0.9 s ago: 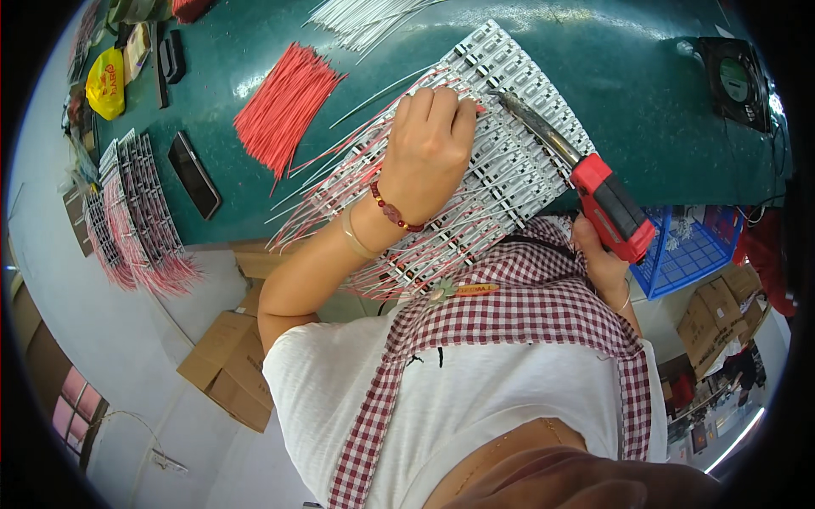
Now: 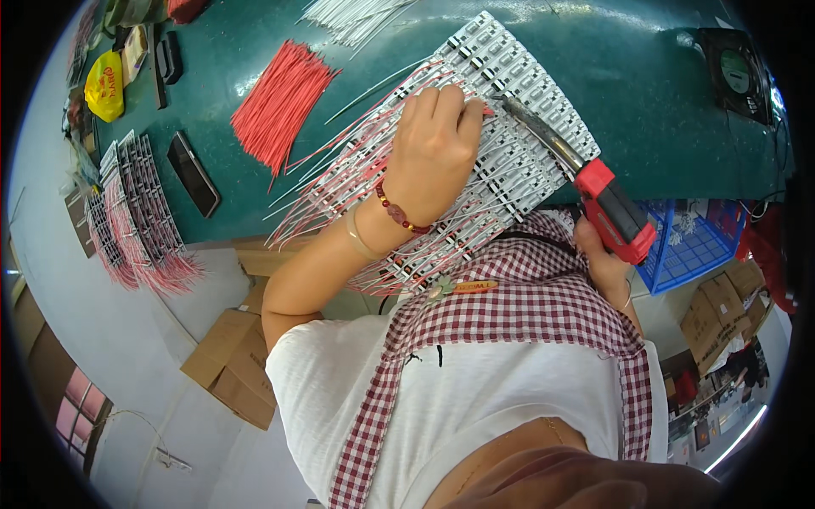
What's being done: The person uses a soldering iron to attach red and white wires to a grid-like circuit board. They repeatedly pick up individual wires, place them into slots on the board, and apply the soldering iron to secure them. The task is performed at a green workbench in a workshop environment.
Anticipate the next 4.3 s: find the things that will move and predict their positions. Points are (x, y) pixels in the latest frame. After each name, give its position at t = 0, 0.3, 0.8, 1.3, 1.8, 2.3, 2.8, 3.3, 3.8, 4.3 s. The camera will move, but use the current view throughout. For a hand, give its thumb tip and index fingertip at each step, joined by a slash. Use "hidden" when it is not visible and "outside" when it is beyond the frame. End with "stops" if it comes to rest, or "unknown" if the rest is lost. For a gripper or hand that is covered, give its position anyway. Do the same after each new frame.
left hand: (464, 125)/(478, 104) (464, 124)/(479, 103) (474, 137)/(489, 114) (469, 134)/(487, 115) (471, 131)/(486, 113) (474, 131)/(486, 113) (479, 142)/(498, 123) (478, 139)/(496, 122) (489, 147)/(505, 133) (489, 149)/(505, 134)
right hand: (570, 231)/(578, 207) (575, 232)/(583, 209) (575, 236)/(581, 216) (574, 235)/(579, 215) (572, 232)/(578, 217) (579, 237)/(586, 211) (577, 241)/(583, 224) (579, 241)/(585, 226) (583, 248)/(587, 231) (579, 248)/(584, 234)

